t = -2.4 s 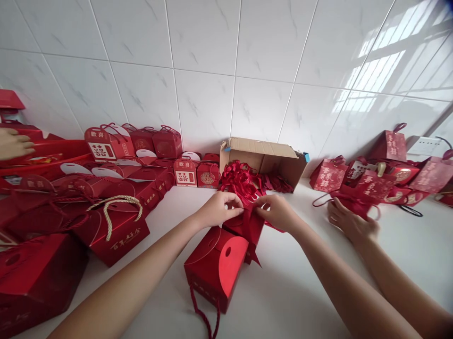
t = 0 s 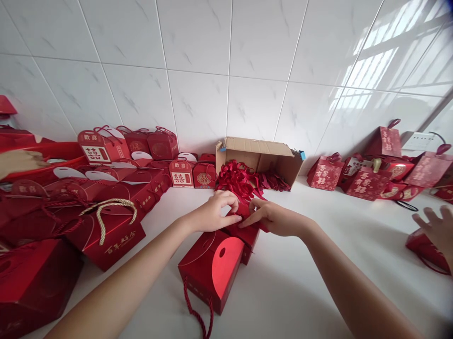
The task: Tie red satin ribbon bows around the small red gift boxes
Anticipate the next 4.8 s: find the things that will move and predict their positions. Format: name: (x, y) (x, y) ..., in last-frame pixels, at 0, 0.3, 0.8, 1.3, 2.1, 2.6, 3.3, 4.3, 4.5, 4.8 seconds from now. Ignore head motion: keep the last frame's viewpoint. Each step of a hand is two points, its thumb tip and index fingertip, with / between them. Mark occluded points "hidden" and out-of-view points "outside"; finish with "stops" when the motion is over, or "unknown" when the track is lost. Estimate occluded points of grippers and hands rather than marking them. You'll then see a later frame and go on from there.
left hand: (241, 220)/(234, 219) (243, 221)/(237, 223) (244, 210)/(240, 211) (247, 210)/(234, 216) (247, 212)/(236, 219) (248, 214)/(227, 216) (247, 214)/(236, 220) (249, 220)/(238, 219) stops
right hand: (262, 220)/(238, 228) (262, 220)/(238, 229) (258, 212)/(241, 215) (254, 208)/(246, 203) (257, 203)/(254, 200) (258, 198)/(261, 197) (254, 197)/(257, 197) (255, 219)/(260, 219) stops

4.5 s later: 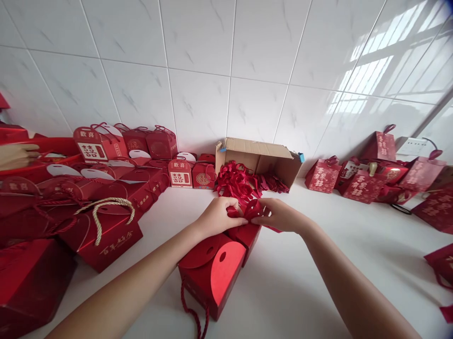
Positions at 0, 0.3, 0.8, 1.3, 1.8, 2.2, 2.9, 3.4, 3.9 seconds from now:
small red gift box: (244, 234) (245, 235) (244, 235) (243, 234) (243, 233) (242, 234) (242, 234) (239, 229) (228, 224)
red satin ribbon: (250, 213) (251, 213) (253, 215) (253, 215) (248, 215) (248, 216) (248, 215) (245, 212) (239, 211)
left hand: (249, 221)/(239, 219) (249, 222)/(239, 218) (248, 222)/(234, 214) (247, 212)/(239, 216) (233, 216)/(235, 221) (239, 220)/(238, 222) (235, 215)/(231, 216) (238, 204)/(226, 209) (230, 200)/(216, 204)
right hand: (254, 221)/(257, 218) (254, 220)/(256, 221) (259, 223)/(263, 226) (265, 210)/(261, 205) (249, 210)/(249, 208) (255, 218)/(257, 219) (256, 198)/(262, 222) (252, 207)/(272, 216) (257, 237)/(274, 231)

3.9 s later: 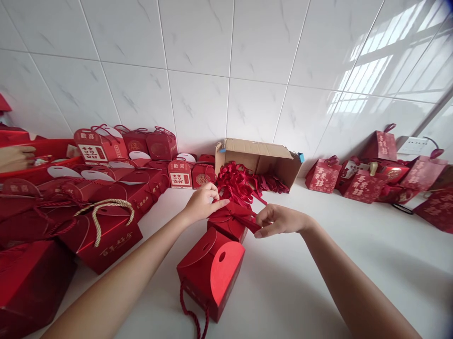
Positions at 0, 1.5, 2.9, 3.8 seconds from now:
small red gift box: (228, 225) (230, 206) stops
red satin ribbon: (239, 212) (232, 194) stops
left hand: (230, 201)/(216, 205) (207, 212)/(196, 190) (209, 236)/(191, 207) (200, 227)/(193, 207)
right hand: (256, 238)/(274, 232) (247, 222)/(250, 208) (266, 227)/(288, 203) (282, 221)/(285, 208)

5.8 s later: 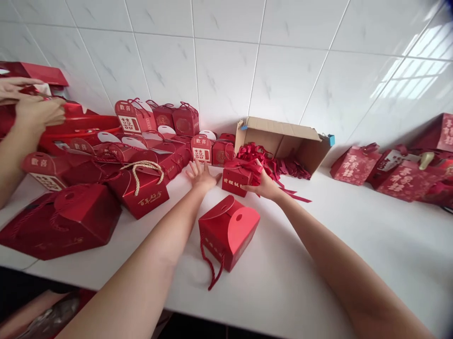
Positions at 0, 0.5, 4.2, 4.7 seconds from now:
left hand: (222, 173)/(204, 161) (220, 169)/(204, 164) (231, 210)/(228, 209) (231, 213)/(228, 214)

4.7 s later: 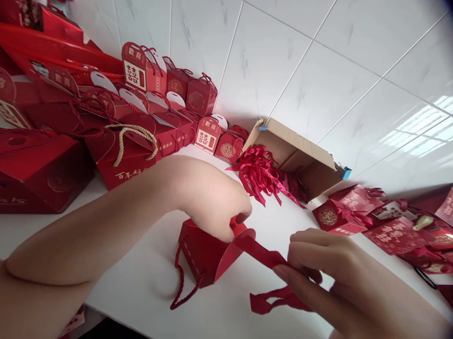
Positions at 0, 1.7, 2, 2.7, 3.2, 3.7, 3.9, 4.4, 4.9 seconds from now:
red gift box with red rope handle: (210, 250) (220, 247) (220, 247) (213, 245) (230, 246) (233, 253) stops
red satin ribbon: (263, 255) (258, 209) (245, 244) (258, 231) (264, 225) (262, 225) (260, 223) (255, 250) (254, 250)
left hand: (228, 232)/(224, 232) (329, 189)/(330, 196) (306, 198)/(312, 214) (222, 226)/(216, 208) (230, 195)/(233, 203) (231, 202)/(237, 202) (233, 201)/(239, 201) (238, 202)/(240, 211) (236, 206)/(231, 216)
right hand: (281, 269)/(303, 301) (368, 219)/(309, 242) (327, 198)/(343, 174) unknown

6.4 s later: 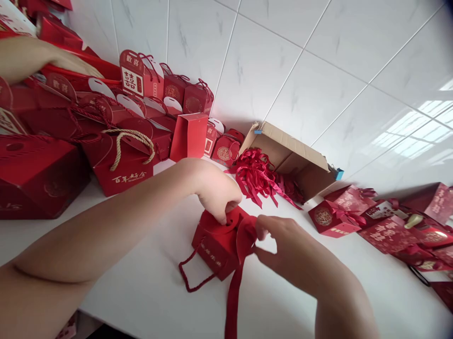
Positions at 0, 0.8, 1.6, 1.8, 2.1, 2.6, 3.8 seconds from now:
red gift box with red rope handle: (222, 242) (234, 223) (235, 223) (236, 223) (245, 224) (268, 235) (274, 241)
red satin ribbon: (242, 248) (263, 209) (264, 211) (268, 206) (274, 203) (311, 187) (321, 181)
left hand: (224, 221)/(223, 218) (233, 188)/(228, 184) (256, 166)/(230, 167) (262, 146)/(249, 150) (281, 101)/(283, 133) (317, 118)/(315, 119) (329, 120)/(330, 109)
right hand: (262, 247)/(255, 244) (299, 216)/(292, 221) (318, 207)/(311, 225) (329, 192)/(323, 205) (355, 176)/(325, 167) (349, 150)/(342, 134) (346, 158)/(344, 130)

